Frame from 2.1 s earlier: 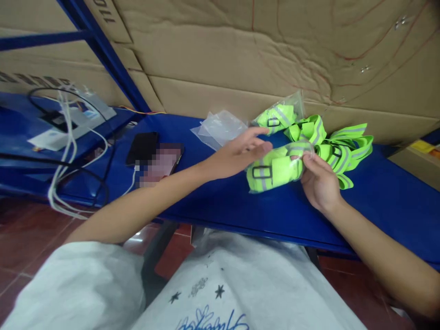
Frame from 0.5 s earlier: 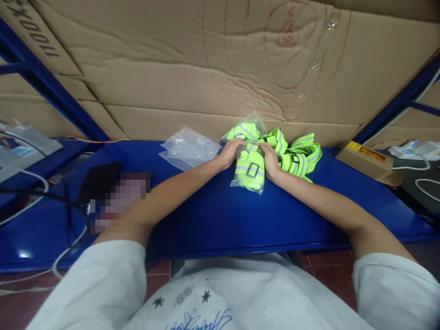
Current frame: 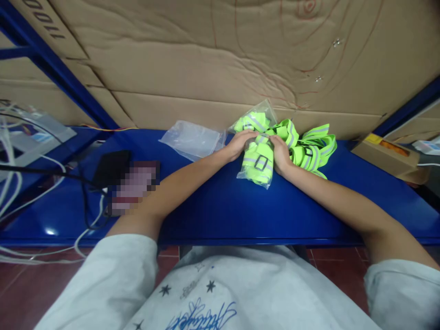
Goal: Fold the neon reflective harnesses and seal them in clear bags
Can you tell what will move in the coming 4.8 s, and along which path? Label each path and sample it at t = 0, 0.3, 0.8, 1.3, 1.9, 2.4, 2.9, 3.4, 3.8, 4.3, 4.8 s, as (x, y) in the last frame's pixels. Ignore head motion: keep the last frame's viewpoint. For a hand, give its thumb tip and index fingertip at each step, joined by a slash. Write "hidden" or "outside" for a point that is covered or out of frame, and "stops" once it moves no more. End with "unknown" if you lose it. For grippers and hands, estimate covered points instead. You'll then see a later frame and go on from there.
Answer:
neon harness in clear zip bag: (258, 161) (260, 162) (260, 163) (259, 164) (260, 182) (250, 217) (249, 228) (242, 201) (238, 207) (238, 212) (237, 205)
left hand: (260, 134)/(257, 136) (260, 134)/(258, 137) (260, 134)/(258, 137) (259, 135)/(258, 138) (263, 149)/(256, 156) (249, 178)/(241, 180) (251, 186)/(239, 197) (243, 170)/(227, 170) (244, 170)/(235, 172) (255, 186)/(247, 171) (253, 179)/(243, 166)
right hand: (270, 133)/(270, 140) (269, 134)/(270, 141) (268, 135)/(270, 142) (267, 135)/(269, 142) (270, 155)/(271, 160) (262, 169)/(269, 182) (261, 181)/(264, 193) (264, 168)/(260, 172) (257, 181)/(251, 184) (256, 190)/(247, 188) (255, 184)/(253, 182)

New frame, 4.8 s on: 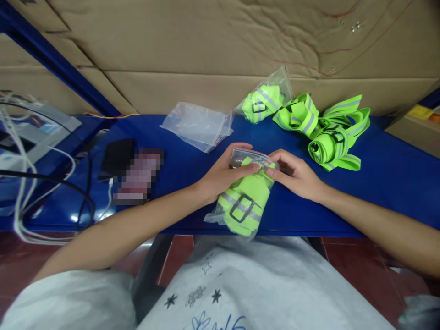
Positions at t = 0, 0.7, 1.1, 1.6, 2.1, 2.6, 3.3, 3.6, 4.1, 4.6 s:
left hand: (264, 167)/(252, 151) (265, 172)/(258, 156) (261, 166)/(252, 149) (259, 165)/(251, 147) (258, 161)/(255, 149) (265, 166)/(260, 159) (260, 167)/(254, 156) (260, 162)/(253, 154) (263, 166)/(256, 160) (261, 165)/(254, 157)
right hand: (266, 173)/(264, 169) (268, 187)/(257, 169) (268, 177)/(264, 165) (267, 181)/(257, 178) (275, 169)/(274, 163) (267, 187)/(258, 174) (282, 161)/(281, 164) (270, 173)/(273, 171) (264, 189)/(263, 182) (267, 184)/(260, 176)

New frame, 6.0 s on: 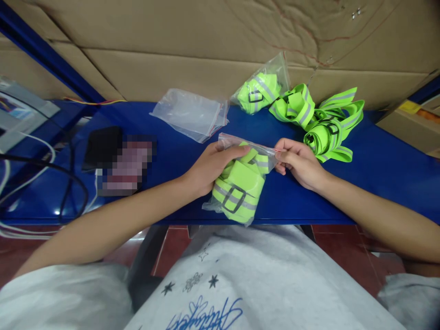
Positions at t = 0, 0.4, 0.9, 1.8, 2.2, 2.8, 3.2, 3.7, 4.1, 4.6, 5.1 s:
neon harness in clear zip bag: (241, 183) (239, 184) (238, 186) (237, 189) (236, 194) (237, 200) (237, 204) (238, 210) (238, 211) (238, 213) (238, 215)
left hand: (255, 149)/(251, 157) (253, 153)/(249, 154) (253, 155)/(250, 154) (255, 157)/(255, 155) (261, 164)/(259, 163) (263, 168)/(265, 164) (262, 176)/(266, 162) (263, 184)/(267, 162) (263, 185)/(265, 165) (266, 185)/(258, 190) (270, 189)/(262, 190)
right hand: (273, 155)/(278, 158) (270, 159)/(276, 162) (268, 160)/(275, 162) (266, 165)/(273, 166) (264, 173)/(271, 173) (263, 177)/(270, 178) (262, 179)/(269, 179) (260, 178)/(266, 181) (261, 182)/(265, 183) (262, 183)/(266, 185) (263, 185)/(272, 187)

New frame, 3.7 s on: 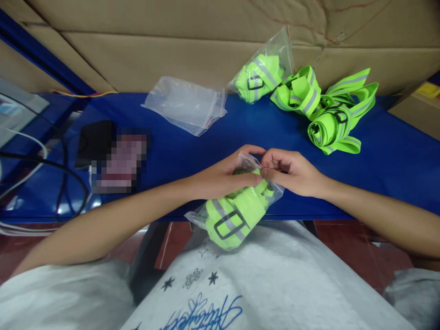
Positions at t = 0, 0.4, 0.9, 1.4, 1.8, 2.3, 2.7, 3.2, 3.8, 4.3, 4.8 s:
neon harness in clear zip bag: (236, 207) (237, 208) (236, 210) (236, 212) (237, 214) (239, 218) (241, 214) (242, 218) (239, 215) (240, 191) (241, 183)
left hand: (262, 179)/(267, 155) (263, 180)/(266, 158) (266, 180)/(258, 185) (270, 184)/(262, 186) (268, 189)/(261, 189) (271, 188)/(263, 192) (268, 171)/(261, 173) (266, 172)/(259, 177) (264, 170)/(256, 175) (254, 143)/(245, 152) (251, 139)/(248, 147)
right hand: (260, 173)/(266, 175) (261, 177)/(266, 178) (261, 178)/(267, 180) (263, 180)/(272, 182) (261, 180)/(268, 182) (260, 180)/(268, 181) (263, 177)/(271, 178) (262, 178)/(269, 181) (261, 180)/(276, 188) (266, 165)/(284, 175) (270, 154)/(286, 172)

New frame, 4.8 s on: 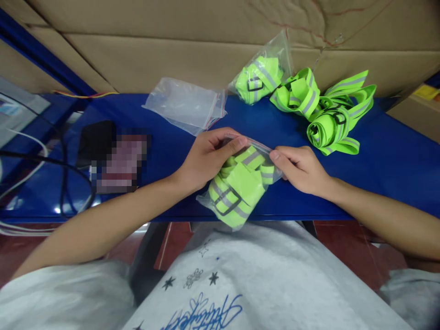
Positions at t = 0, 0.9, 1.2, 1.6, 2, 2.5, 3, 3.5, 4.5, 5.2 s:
neon harness in clear zip bag: (240, 183) (252, 148) (262, 114) (258, 120) stops
neon reflective harness with black buckles: (330, 129) (330, 129) (330, 129) (330, 129) (340, 127) (362, 99) (275, 153) (266, 166) (248, 164) (251, 165)
left hand: (250, 140)/(248, 147) (227, 124)/(225, 106) (218, 135)/(214, 125) (223, 132)/(217, 113) (233, 147)/(232, 134) (246, 161)/(245, 149) (258, 176)/(269, 134) (258, 183)/(275, 163) (250, 170)/(275, 163) (236, 155)/(240, 144)
right hand: (269, 155)/(285, 173) (287, 122)/(294, 139) (292, 119)/(294, 123) (275, 132)/(269, 137) (288, 133)/(286, 124) (389, 97)/(396, 75) (291, 137)/(295, 129) (270, 148)/(270, 147) (259, 180)/(257, 156) (277, 166)/(269, 170)

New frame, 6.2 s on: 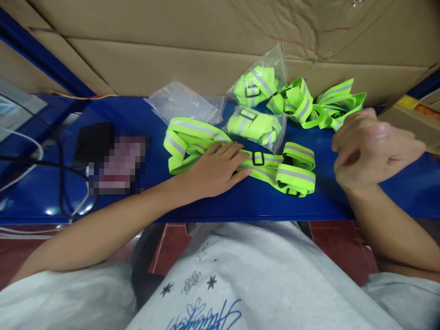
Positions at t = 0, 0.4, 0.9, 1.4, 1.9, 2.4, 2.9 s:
neon reflective harness with black buckles: (244, 160) (233, 158) (242, 158) (246, 154) (263, 160) (243, 167) (242, 168)
left hand: (247, 172)/(248, 157) (251, 186)/(259, 165) (235, 166)/(241, 155) (239, 164)/(241, 153) (255, 185)/(263, 168) (259, 181)/(270, 147) (257, 188)/(276, 163)
right hand: (358, 133)/(340, 166) (269, 185)/(261, 177) (289, 157)/(286, 161) (298, 141)/(290, 126) (351, 110)/(338, 98) (281, 174)/(269, 178) (270, 194)/(260, 201)

